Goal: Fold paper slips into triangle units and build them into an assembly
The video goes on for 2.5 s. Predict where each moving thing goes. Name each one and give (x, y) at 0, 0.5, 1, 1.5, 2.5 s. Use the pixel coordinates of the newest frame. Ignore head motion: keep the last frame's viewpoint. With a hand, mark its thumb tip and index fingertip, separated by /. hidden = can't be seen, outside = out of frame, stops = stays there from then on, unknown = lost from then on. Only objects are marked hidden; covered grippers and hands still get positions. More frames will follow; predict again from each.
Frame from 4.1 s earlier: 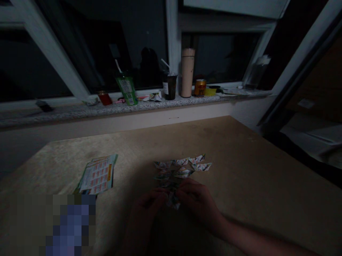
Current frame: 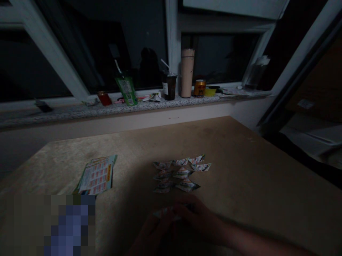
left hand: (170, 211)/(172, 223) (175, 210)/(177, 226) (169, 222)/(167, 210) (159, 204)/(165, 212) (174, 208)/(173, 225)
right hand: (173, 207)/(174, 220) (176, 206)/(177, 215) (175, 202)/(176, 223) (179, 193)/(182, 214) (179, 192)/(182, 211)

